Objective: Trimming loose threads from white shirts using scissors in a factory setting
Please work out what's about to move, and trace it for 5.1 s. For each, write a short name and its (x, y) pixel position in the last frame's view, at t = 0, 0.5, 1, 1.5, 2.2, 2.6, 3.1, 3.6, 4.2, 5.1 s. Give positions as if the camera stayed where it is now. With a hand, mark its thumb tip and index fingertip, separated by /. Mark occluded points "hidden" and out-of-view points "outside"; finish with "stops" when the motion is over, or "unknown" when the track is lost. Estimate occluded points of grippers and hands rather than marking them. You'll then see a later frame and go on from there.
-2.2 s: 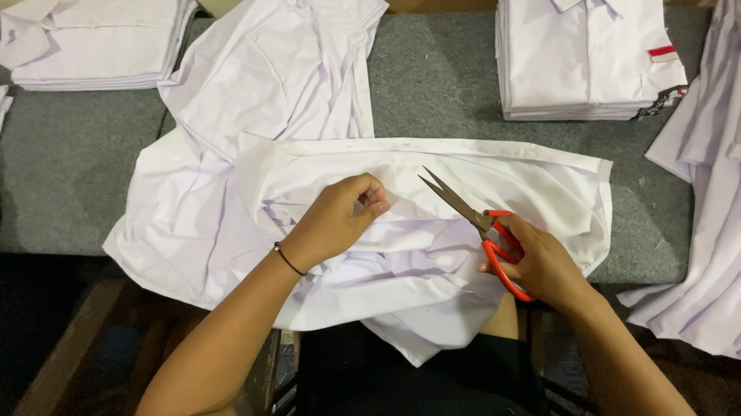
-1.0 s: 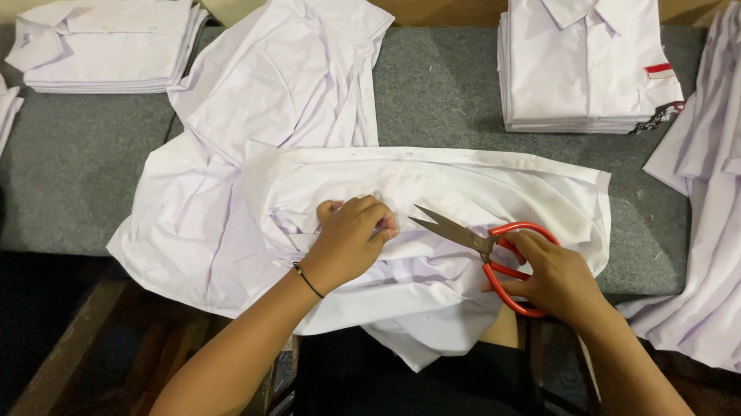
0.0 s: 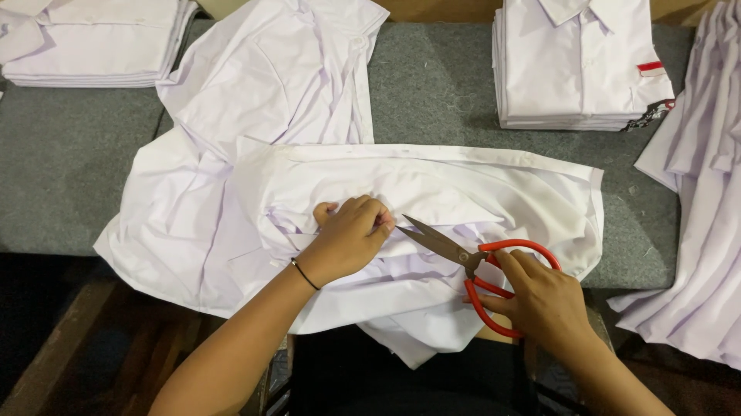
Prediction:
red-handled scissors: (475, 262) (470, 267) (468, 275) (486, 267) (475, 265) (466, 260) (463, 261) (485, 244) (452, 109) (435, 101)
left hand: (386, 223)/(384, 233) (383, 229)/(386, 234) (376, 231)/(387, 236) (367, 233)/(383, 237) (383, 224)/(384, 224) (384, 218)/(384, 220) (384, 220)/(383, 224) (363, 203)/(364, 210) (373, 219)/(368, 224) (375, 199)/(379, 208)
right hand: (475, 293)/(494, 252) (470, 293)/(493, 264) (469, 303)/(493, 274) (484, 296)/(507, 264) (485, 295)/(498, 263) (478, 290)/(491, 258) (474, 291)/(485, 258) (490, 277)/(504, 240) (448, 139)/(471, 114) (437, 125)/(452, 102)

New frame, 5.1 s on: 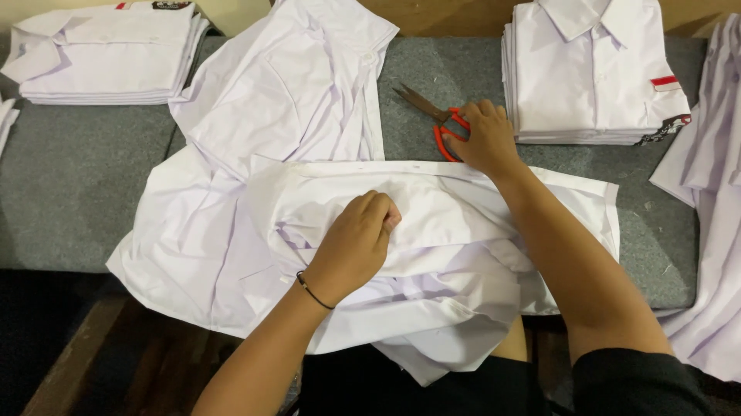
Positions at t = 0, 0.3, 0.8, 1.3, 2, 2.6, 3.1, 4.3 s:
white shirt: (435, 257) (436, 259) (439, 258) (442, 259) (443, 259) (445, 279) (444, 282) (441, 271)
left hand: (388, 221)/(392, 229) (399, 199)/(396, 204) (398, 246)/(394, 246) (415, 200)/(409, 204) (393, 261)/(393, 245) (350, 185)/(352, 194) (342, 192)/(354, 179) (411, 254)/(409, 251)
right hand: (447, 141)/(461, 119) (461, 160)/(465, 147) (472, 208)/(469, 209) (479, 209)/(476, 209) (527, 265)/(531, 250) (595, 231)/(579, 227) (555, 213)/(555, 213) (532, 234)/(533, 238)

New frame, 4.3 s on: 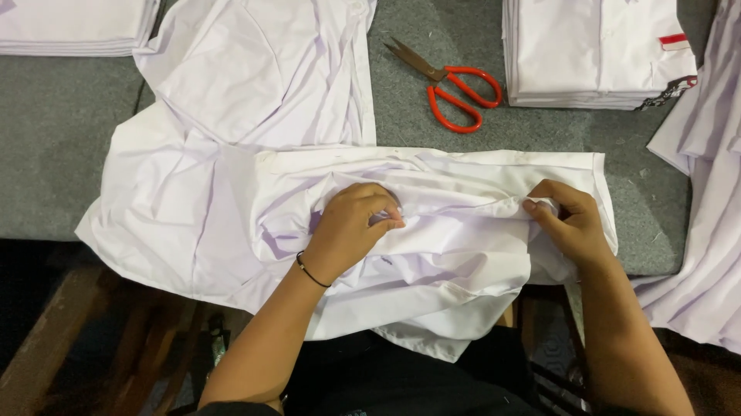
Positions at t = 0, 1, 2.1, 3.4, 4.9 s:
red-handled scissors: (441, 77) (441, 77) (441, 77) (441, 77) (496, 200)
left hand: (400, 222)/(398, 219) (398, 223)/(397, 226) (391, 212)/(396, 217) (388, 202)/(391, 211) (378, 209)/(386, 212)
right hand: (527, 202)/(528, 206) (521, 211)/(520, 210) (517, 215)/(515, 210) (425, 189)/(417, 187) (519, 216)/(505, 191)

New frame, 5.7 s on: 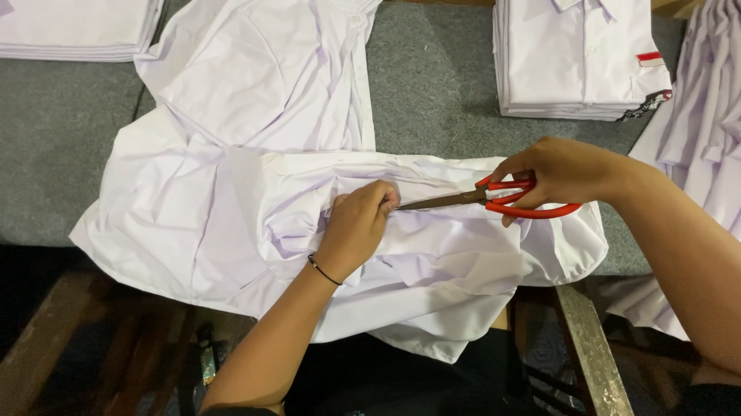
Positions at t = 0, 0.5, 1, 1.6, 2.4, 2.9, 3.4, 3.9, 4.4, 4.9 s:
red-handled scissors: (484, 196) (483, 197) (482, 199) (551, 177) (580, 183) (598, 181) (580, 178) (567, 175) (560, 175) (558, 176)
left hand: (380, 209)/(388, 211) (378, 211)/(388, 212) (376, 208)/(387, 210) (387, 182)/(387, 196) (457, 234)/(465, 205) (432, 205)/(430, 204) (416, 193)/(416, 189) (423, 215)/(422, 209) (405, 197)/(405, 203) (399, 205)/(400, 211)
right hand: (502, 210)/(490, 195) (505, 201)/(491, 192) (502, 207)/(492, 196) (549, 196)/(553, 195) (543, 214)/(565, 191) (563, 213)/(580, 189) (549, 209)/(566, 187) (541, 202)/(559, 191) stops

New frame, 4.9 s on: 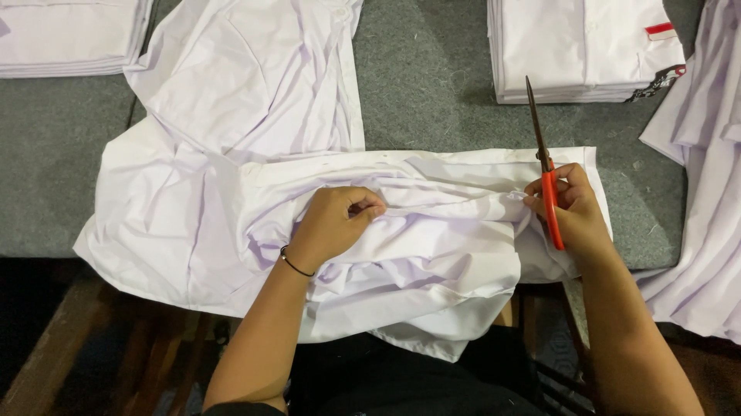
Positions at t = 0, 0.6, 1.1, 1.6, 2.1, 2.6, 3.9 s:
red-handled scissors: (546, 170) (545, 169) (544, 167) (515, 199) (532, 212) (547, 200) (601, 178)
white shirt: (417, 243) (418, 244) (414, 245) (392, 239) (388, 242) (385, 239) (382, 230)
left hand: (379, 207)/(381, 213) (375, 214)/(380, 218) (380, 203)/(377, 204) (316, 158)/(313, 164) (391, 196)/(401, 167) (437, 161)/(442, 165) (494, 263)/(500, 263)
right hand: (528, 197)/(547, 185) (526, 197)/(546, 185) (523, 205)/(546, 182) (492, 251)/(521, 209) (530, 251)/(545, 221) (538, 237)/(555, 211) (562, 198)/(587, 188)

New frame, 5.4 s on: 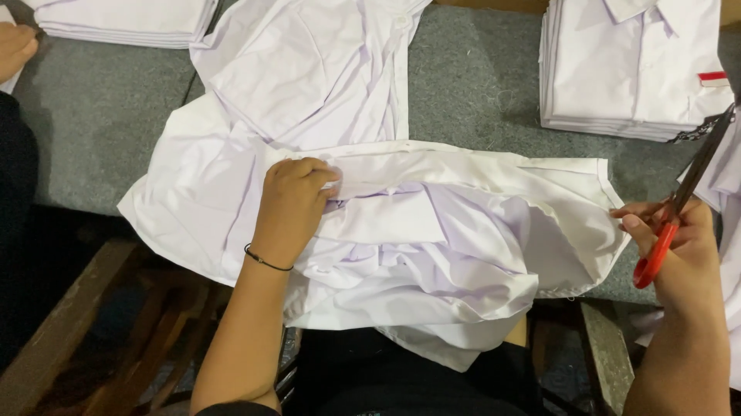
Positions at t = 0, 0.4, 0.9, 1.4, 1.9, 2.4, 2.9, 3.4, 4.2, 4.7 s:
red-handled scissors: (676, 210) (621, 226) (476, 207) (414, 182) (411, 182) (410, 191) (485, 107) (480, 104) (455, 108) (455, 108)
white shirt: (434, 239) (427, 237) (421, 242) (411, 244) (410, 242) (408, 241) (404, 240) (407, 239) (405, 241) (401, 232)
left hand: (326, 192)/(338, 179) (321, 185)/(334, 188) (317, 163)/(318, 176) (320, 165)/(320, 168) (321, 162)/(323, 166) (313, 153)/(317, 160) (316, 181)/(321, 178) (294, 205)/(254, 146) (288, 213)/(288, 194) (350, 196)/(365, 190)
right hand: (627, 220)/(661, 217) (582, 245)/(600, 222) (471, 251)/(491, 192) (412, 210)/(437, 171) (413, 206)/(436, 173) (410, 218)/(432, 184) (465, 127)/(515, 118) (477, 122)/(498, 106) (405, 167)/(403, 165) (488, 167)/(492, 170)

